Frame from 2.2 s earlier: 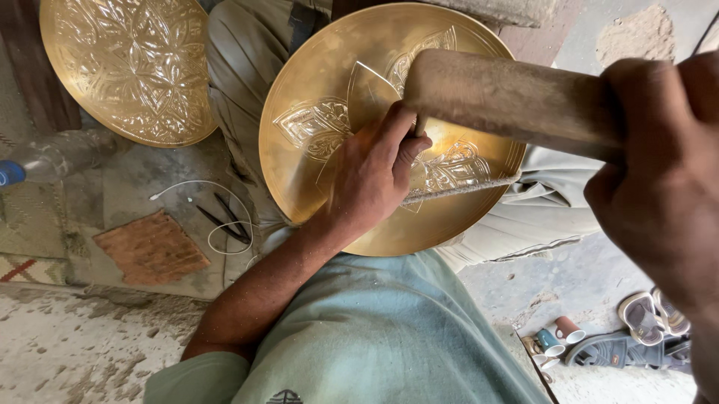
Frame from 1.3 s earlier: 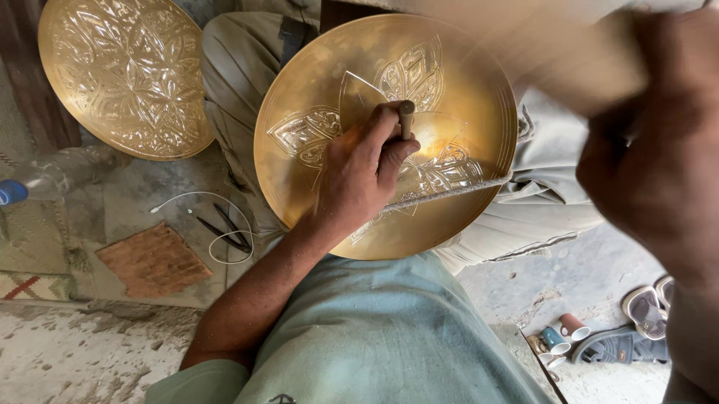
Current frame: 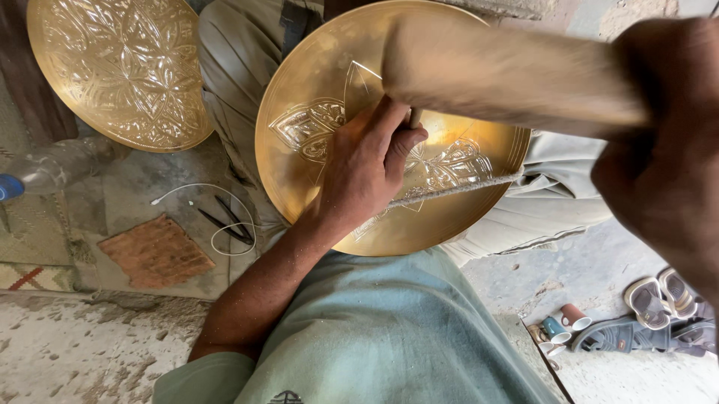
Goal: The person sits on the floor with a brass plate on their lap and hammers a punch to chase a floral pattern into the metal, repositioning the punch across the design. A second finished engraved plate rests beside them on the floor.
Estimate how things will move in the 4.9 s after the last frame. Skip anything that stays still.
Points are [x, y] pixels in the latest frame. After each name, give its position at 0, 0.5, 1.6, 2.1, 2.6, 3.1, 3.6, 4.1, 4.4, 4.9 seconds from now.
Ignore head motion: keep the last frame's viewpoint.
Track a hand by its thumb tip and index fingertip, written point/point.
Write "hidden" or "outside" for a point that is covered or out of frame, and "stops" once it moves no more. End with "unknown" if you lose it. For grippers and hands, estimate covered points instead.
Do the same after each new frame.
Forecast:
wooden mallet stick: [539, 81] [538, 90] [571, 200] outside hidden hidden hidden hidden hidden [596, 196]
metal chasing punch: [413, 119] [415, 116] [135, 115] [254, 77] [255, 176] [231, 97] [276, 217] [203, 189] [298, 152] [420, 104]
partly engraved brass plate: [392, 128] [392, 128] [392, 128] [390, 145] [390, 139] [393, 158] [390, 144] stops
left hand: [425, 129]/[417, 105] [422, 128]/[422, 96] [187, 121]/[132, 104] [261, 101]/[243, 70] [280, 192]/[253, 175] [259, 125]/[232, 102] [293, 232]/[278, 216] [236, 197]/[205, 172] [319, 172]/[304, 136] [436, 121]/[430, 85]
right hand: [620, 116]/[620, 63] [620, 130]/[614, 80] [527, 213]/[556, 218] outside [528, 389]/[524, 397] [515, 210]/[553, 175] [527, 204]/[528, 182] [491, 225]/[503, 206] [433, 240]/[475, 210] [538, 234]/[580, 225]

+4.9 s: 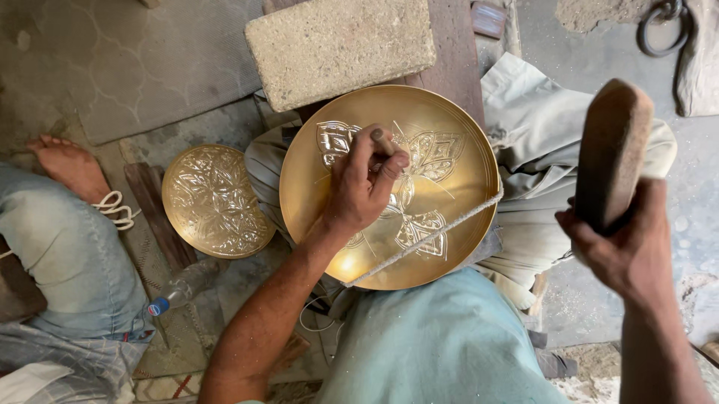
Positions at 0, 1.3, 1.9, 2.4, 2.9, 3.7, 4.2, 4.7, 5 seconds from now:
wooden mallet stick: [610, 157] [504, 25] [479, 71] [484, 74] [474, 77] [503, 36] [479, 88] [473, 102] [508, 67]
left hand: [404, 154]/[390, 131] [405, 157]/[394, 140] [403, 158]/[392, 140] [401, 158]/[391, 135] [402, 159]/[393, 139] [404, 162]/[393, 145] [405, 167]/[393, 149] [402, 169]/[393, 151] [399, 169]/[391, 148]
right hand: [568, 214]/[616, 190] [510, 48]/[487, 15] [528, 61]/[501, 28] [528, 62]/[507, 31] [525, 68]/[496, 34] [532, 70]/[502, 36] [541, 107]/[514, 61] [492, 115]/[484, 77] [497, 101]/[494, 53]

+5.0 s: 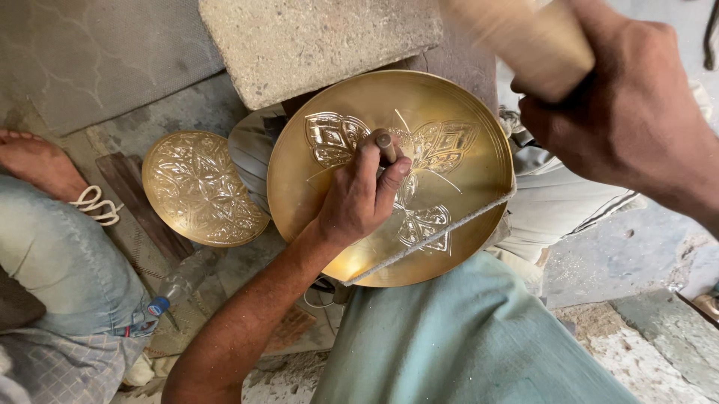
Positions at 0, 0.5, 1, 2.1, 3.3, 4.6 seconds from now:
wooden mallet stick: [539, 47] [568, 39] [506, 89] [515, 76] [492, 96] [483, 91]
left hand: [402, 163]/[392, 140] [403, 166]/[392, 139] [405, 168]/[395, 144] [406, 172]/[396, 160] [401, 177]/[388, 156] [404, 175]/[387, 154]
right hand: [523, 90]/[523, 29] [540, 88]/[540, 47] [570, 75]/[538, 43] [571, 87]/[548, 42] [550, 91]/[529, 50] [543, 87]/[510, 64]

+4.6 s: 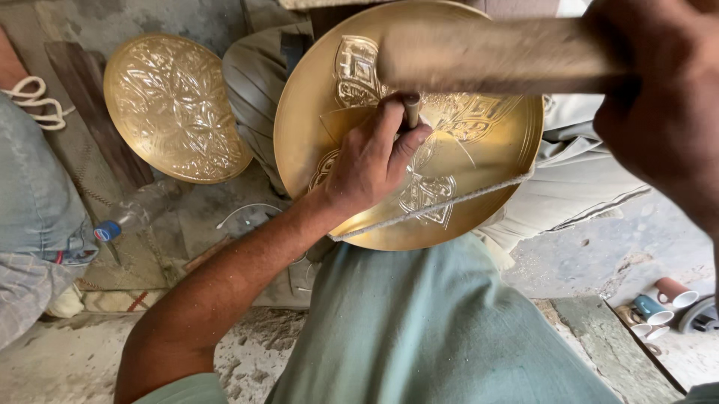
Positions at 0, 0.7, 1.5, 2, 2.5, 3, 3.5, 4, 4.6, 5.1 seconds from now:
wooden mallet stick: [539, 56] [490, 51] [482, 35] [568, 26] [555, 40] [470, 55] [633, 92] [654, 196] [668, 192] [678, 193]
metal chasing punch: [411, 114] [412, 111] [411, 110] [411, 114] [411, 118] [411, 121] [325, 119] [240, 215] [265, 174] [296, 68]
left hand: [425, 133]/[413, 107] [426, 131]/[412, 108] [426, 132]/[414, 103] [424, 130]/[412, 107] [424, 136]/[414, 111] [429, 137]/[414, 120] [344, 131]/[330, 118] [250, 213]/[227, 200] [287, 174]/[266, 163] [298, 92]/[281, 58]
right hand: [602, 65]/[581, 30] [557, 72]/[547, 31] [550, 68]/[559, 34] [537, 64]/[553, 13] [524, 78]/[542, 33] [538, 101]/[549, 62] [596, 156]/[639, 129] [596, 190]/[605, 181] [607, 195]/[614, 178] [610, 211]/[617, 185]

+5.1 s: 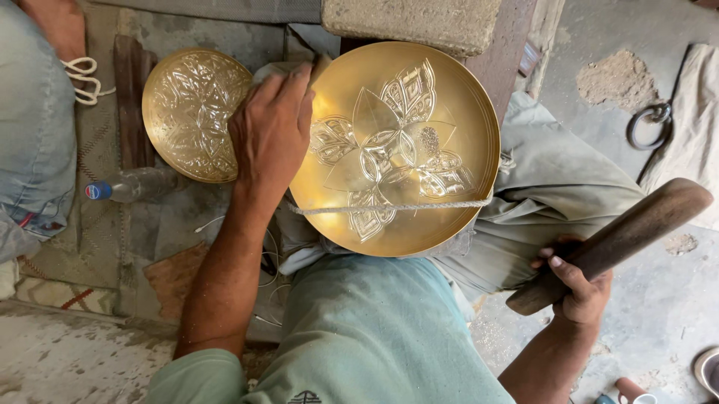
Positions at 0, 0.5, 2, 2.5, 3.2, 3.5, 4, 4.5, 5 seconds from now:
wooden mallet stick: [609, 247] [624, 161] [575, 52] [510, 86] [506, 103] [516, 89] [574, 75] [556, 86] [568, 86]
metal chasing punch: [316, 72] [397, 114] [413, 125] [415, 126] [415, 127] [421, 126] [413, 124] [416, 119] [426, 118]
left hand: [313, 90]/[307, 61] [413, 135]/[401, 112] [419, 143]/[411, 117] [420, 142]/[412, 114] [421, 143]/[415, 114] [421, 146]/[420, 115] [418, 142]/[409, 120] [422, 137]/[413, 117] [428, 141]/[421, 115]
right hand: [556, 259]/[562, 238] [572, 190]/[607, 167] [584, 85]/[550, 51] [587, 102]/[547, 50] [573, 118]/[554, 75] [577, 128]/[562, 79] [580, 132]/[576, 92] [576, 131]/[572, 94] [582, 125]/[576, 92]

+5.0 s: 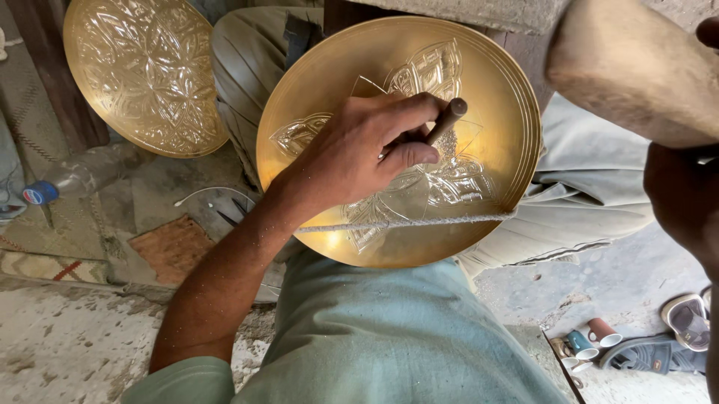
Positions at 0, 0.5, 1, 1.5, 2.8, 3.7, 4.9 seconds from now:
wooden mallet stick: [640, 79] [613, 80] [608, 91] [680, 87] [614, 101] [692, 102] [597, 88]
metal chasing punch: [442, 127] [442, 133] [452, 128] [457, 126] [469, 123] [470, 125] [453, 119]
left hand: [442, 159]/[436, 123] [439, 158]/[452, 117] [443, 155]/[451, 120] [445, 153]/[457, 118] [442, 144]/[462, 118] [444, 148]/[454, 121] [439, 145]/[455, 103]
right hand: [644, 134]/[651, 92] [633, 119]/[637, 79] [633, 121]/[635, 87] [604, 130]/[609, 126] [633, 120]/[646, 90] [602, 151]/[637, 108] [603, 119]/[628, 75]

